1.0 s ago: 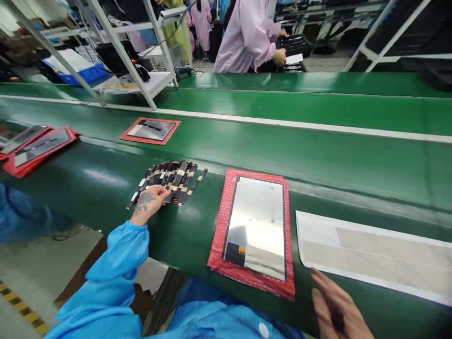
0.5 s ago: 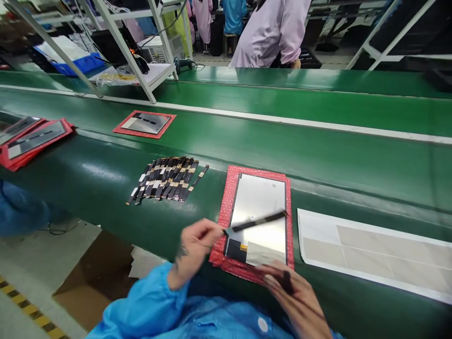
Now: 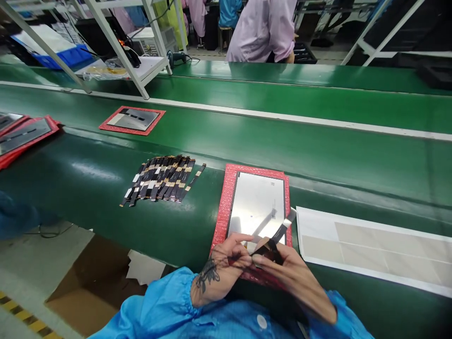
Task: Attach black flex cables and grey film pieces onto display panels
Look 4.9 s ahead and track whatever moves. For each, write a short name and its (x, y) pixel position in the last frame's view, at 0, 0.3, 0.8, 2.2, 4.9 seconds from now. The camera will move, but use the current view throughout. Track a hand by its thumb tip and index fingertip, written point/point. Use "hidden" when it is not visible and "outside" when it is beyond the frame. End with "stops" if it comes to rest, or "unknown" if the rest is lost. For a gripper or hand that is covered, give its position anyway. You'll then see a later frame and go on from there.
black flex cable: (278, 235) (273, 220) (264, 221) (258, 221) (243, 122)
black tweezers: (272, 250) (263, 234) (256, 233) (251, 241) (415, 268)
left hand: (255, 256)/(254, 241) (235, 253)/(245, 245) (232, 256)/(242, 250) (231, 254)/(240, 250) (308, 215)/(314, 201)
right hand: (254, 253)/(255, 253) (254, 234)/(251, 237) (249, 235)/(244, 241) (248, 240)/(240, 243) (393, 255)/(382, 253)

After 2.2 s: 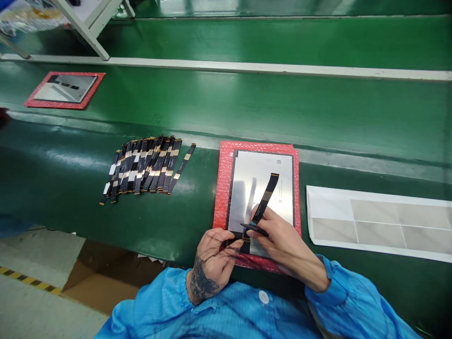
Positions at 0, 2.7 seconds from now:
black flex cable: (262, 206) (238, 77)
black tweezers: (255, 229) (451, 248)
left hand: (233, 248)/(243, 243) (323, 197)/(331, 179)
right hand: (251, 229)/(242, 232) (427, 237)/(407, 231)

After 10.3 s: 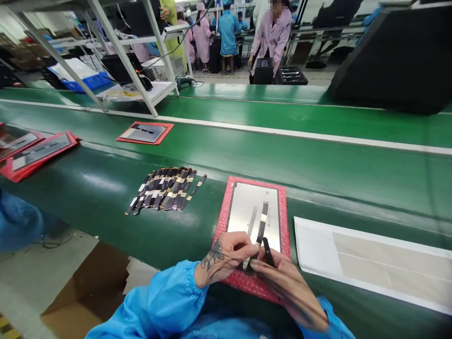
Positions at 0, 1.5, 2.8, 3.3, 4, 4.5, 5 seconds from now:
display panel on red bubble wrap: (254, 229) (254, 229) (240, 235) (227, 152) (191, 138) stops
black flex cable: (261, 231) (252, 237) (230, 226) (219, 149) (192, 135) stops
black tweezers: hidden (246, 245) (282, 273) (303, 273) (416, 303) (444, 305) (439, 305)
left hand: (256, 244)/(248, 257) (235, 268)/(242, 258) (223, 227)/(215, 225) (228, 132)/(226, 132) (307, 239)/(311, 225) (336, 268)/(349, 247) (346, 280)/(384, 270)

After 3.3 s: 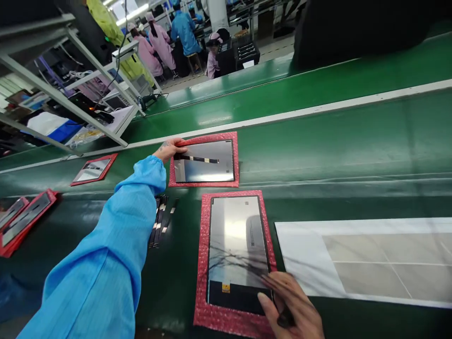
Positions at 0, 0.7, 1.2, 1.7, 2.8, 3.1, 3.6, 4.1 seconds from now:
display panel on red bubble wrap: (205, 161) (165, 158) stops
black flex cable: (198, 159) (166, 154) stops
grey film piece: (371, 280) (371, 280) (371, 280) (371, 280) outside (309, 309) (237, 302) (247, 296)
black tweezers: (281, 308) (432, 319) outside outside outside outside outside (319, 324)
left hand: (189, 146)/(187, 147) (289, 252)/(294, 230) (329, 281)/(342, 247) (347, 288)/(391, 265) (362, 268)/(401, 261) (282, 274)/(268, 279) (210, 296)/(215, 301) (219, 315)/(212, 308)
right hand: (263, 297)/(259, 282) (384, 293)/(373, 281) (450, 299)/outside (435, 293)/(444, 297) outside outside (266, 333)/(283, 321) (289, 312)/(302, 307)

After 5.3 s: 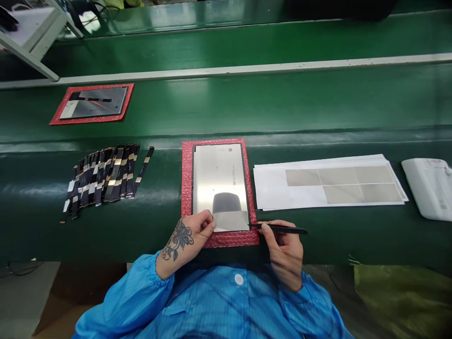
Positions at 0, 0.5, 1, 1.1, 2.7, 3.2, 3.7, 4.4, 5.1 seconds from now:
black flex cable: hidden hidden hidden hidden hidden (100, 177) (161, 194) (220, 189) (217, 189)
black tweezers: (280, 228) (280, 228) (280, 228) (280, 228) hidden hidden hidden (224, 205) (216, 205)
left hand: (215, 222)/(210, 231) (213, 223)/(211, 230) (212, 223)/(204, 229) (211, 224)/(203, 229) (124, 178)/(118, 175) (105, 177)/(103, 185) (159, 199)/(154, 202) (206, 208)/(207, 213) (199, 230)/(209, 221)

